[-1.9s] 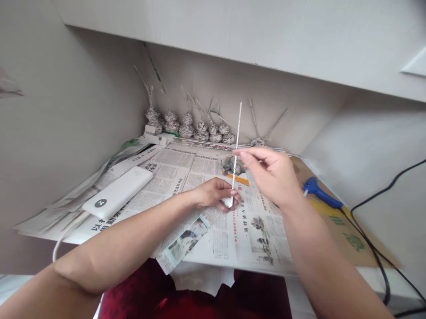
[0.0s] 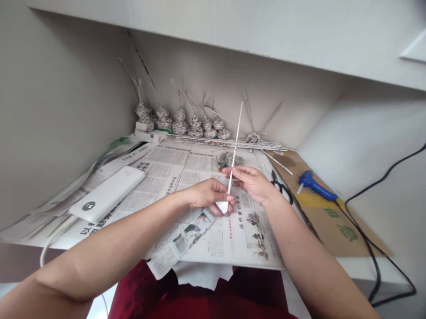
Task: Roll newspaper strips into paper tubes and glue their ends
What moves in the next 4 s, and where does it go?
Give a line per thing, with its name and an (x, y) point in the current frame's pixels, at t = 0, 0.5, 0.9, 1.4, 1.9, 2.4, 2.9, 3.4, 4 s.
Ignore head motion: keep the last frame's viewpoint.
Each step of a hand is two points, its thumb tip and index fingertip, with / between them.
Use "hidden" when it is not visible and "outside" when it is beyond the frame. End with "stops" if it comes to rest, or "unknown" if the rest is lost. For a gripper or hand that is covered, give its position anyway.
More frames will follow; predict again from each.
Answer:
rolled newspaper tube: (234, 162) (236, 163) (236, 163) (238, 161) (238, 157) (227, 154) (226, 151) (230, 153) (233, 156)
left hand: (237, 200)/(238, 206) (236, 201)/(237, 206) (235, 202)/(236, 207) (236, 202)/(236, 205) (234, 198)/(235, 203) (232, 188)/(234, 194) (231, 187)/(234, 192) (234, 191)/(236, 198) (236, 193)/(237, 201)

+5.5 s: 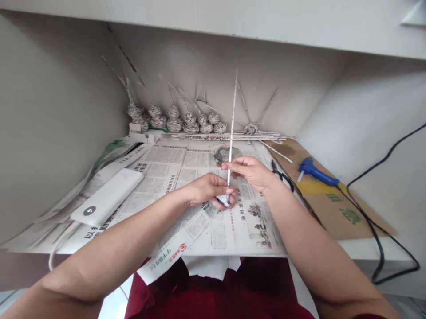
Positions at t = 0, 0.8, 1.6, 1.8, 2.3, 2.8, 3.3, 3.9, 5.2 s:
rolled newspaper tube: (231, 145) (232, 147) (232, 144) (233, 142) (231, 142) (233, 140) (232, 139) (236, 138) (239, 131)

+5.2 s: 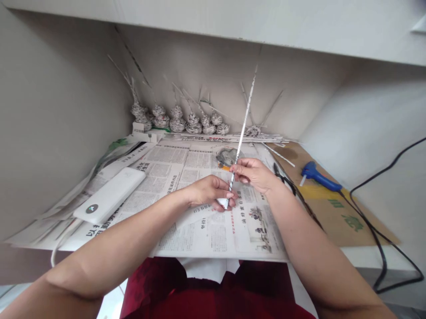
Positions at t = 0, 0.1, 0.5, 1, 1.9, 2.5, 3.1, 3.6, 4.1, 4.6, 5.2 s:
rolled newspaper tube: (242, 135) (244, 134) (244, 132) (242, 132) (244, 133) (244, 132) (247, 129) (252, 130) (253, 128) (260, 125) (272, 132)
left hand: (235, 196)/(237, 199) (235, 195)/(237, 198) (234, 195)/(237, 197) (235, 194)/(236, 196) (234, 197)/(237, 198) (233, 197)/(236, 197) (231, 196)/(234, 196) (231, 198)/(235, 197) (230, 198)/(234, 195) (229, 193)/(235, 190) (222, 175)/(220, 171)
right hand: (232, 168)/(232, 172) (234, 164)/(232, 169) (235, 164)/(230, 165) (232, 166)/(226, 167) (233, 166)/(226, 170) (234, 163)/(229, 167) (234, 164)/(232, 167) (236, 164)/(230, 168) (234, 166)/(232, 168) (235, 164)/(234, 167) (240, 154)/(241, 162)

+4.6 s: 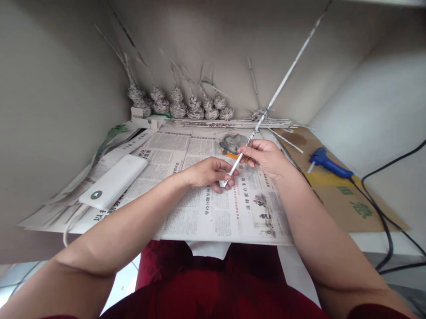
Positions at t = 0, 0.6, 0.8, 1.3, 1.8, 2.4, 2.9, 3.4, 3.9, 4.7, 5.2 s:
rolled newspaper tube: (272, 103) (285, 112) (274, 137) (263, 146) (257, 161) (245, 189) (239, 200) (233, 206) (237, 198) (226, 198) (225, 220)
left hand: (234, 179)/(240, 176) (227, 160)/(225, 157) (217, 149)/(216, 147) (183, 123)/(184, 123) (172, 119)/(173, 121) (170, 124)/(171, 127) (171, 124)/(172, 127) (171, 125)/(172, 128) (169, 123)/(171, 127) (171, 122)/(172, 126) (171, 120)/(170, 125)
right hand: (241, 149)/(239, 152) (246, 138)/(247, 146) (248, 138)/(244, 143) (241, 139)/(232, 137) (238, 179)/(233, 160) (271, 213)/(267, 214) (250, 215)/(252, 202) (239, 214)/(241, 227) (234, 212)/(238, 204) (219, 204)/(227, 211) (219, 203)/(215, 222)

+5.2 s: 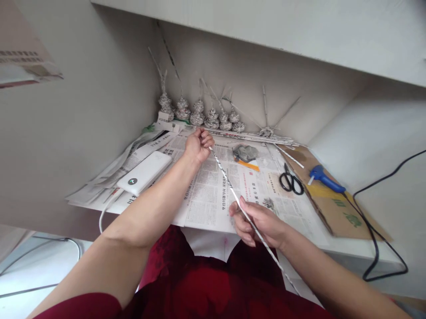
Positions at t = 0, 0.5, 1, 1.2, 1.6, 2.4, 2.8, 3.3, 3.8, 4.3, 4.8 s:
rolled newspaper tube: (244, 212) (244, 204) (247, 202) (242, 202) (247, 202) (253, 205) (255, 191) (253, 207) (256, 208) (253, 206) (250, 205)
left hand: (200, 127)/(201, 131) (204, 128)/(203, 132) (211, 135)/(214, 138) (214, 133)/(216, 138) (215, 133)/(219, 137) (217, 133)/(222, 135) (214, 131)/(220, 134) (213, 131)/(218, 134) (215, 132)/(221, 135) (220, 136)/(224, 139) (218, 135)/(222, 139)
right hand: (241, 197)/(235, 213) (240, 191)/(239, 204) (222, 166)/(221, 172) (218, 163)/(218, 171) (222, 161)/(221, 170) (241, 178)/(239, 192) (247, 188)/(247, 191) (245, 190)/(240, 193) (245, 187)/(237, 196) (239, 178)/(234, 183) (222, 158)/(220, 166)

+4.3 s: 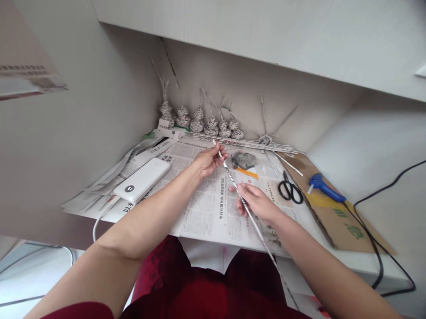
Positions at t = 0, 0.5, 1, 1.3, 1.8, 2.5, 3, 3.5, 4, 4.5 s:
left hand: (219, 144)/(223, 147) (217, 143)/(221, 147) (216, 142)/(219, 146) (213, 139)/(218, 143) (217, 141)/(222, 147) (213, 139)/(217, 143) (210, 137)/(215, 143) (216, 143)/(220, 146) (218, 144)/(221, 149) (215, 142)/(219, 147)
right hand: (237, 187)/(232, 192) (221, 166)/(219, 174) (225, 167)/(222, 175) (230, 170)/(227, 182) (225, 162)/(223, 172) (231, 175)/(227, 186) (236, 190)/(235, 198) (237, 180)/(227, 189) (223, 165)/(221, 174) (231, 173)/(224, 184)

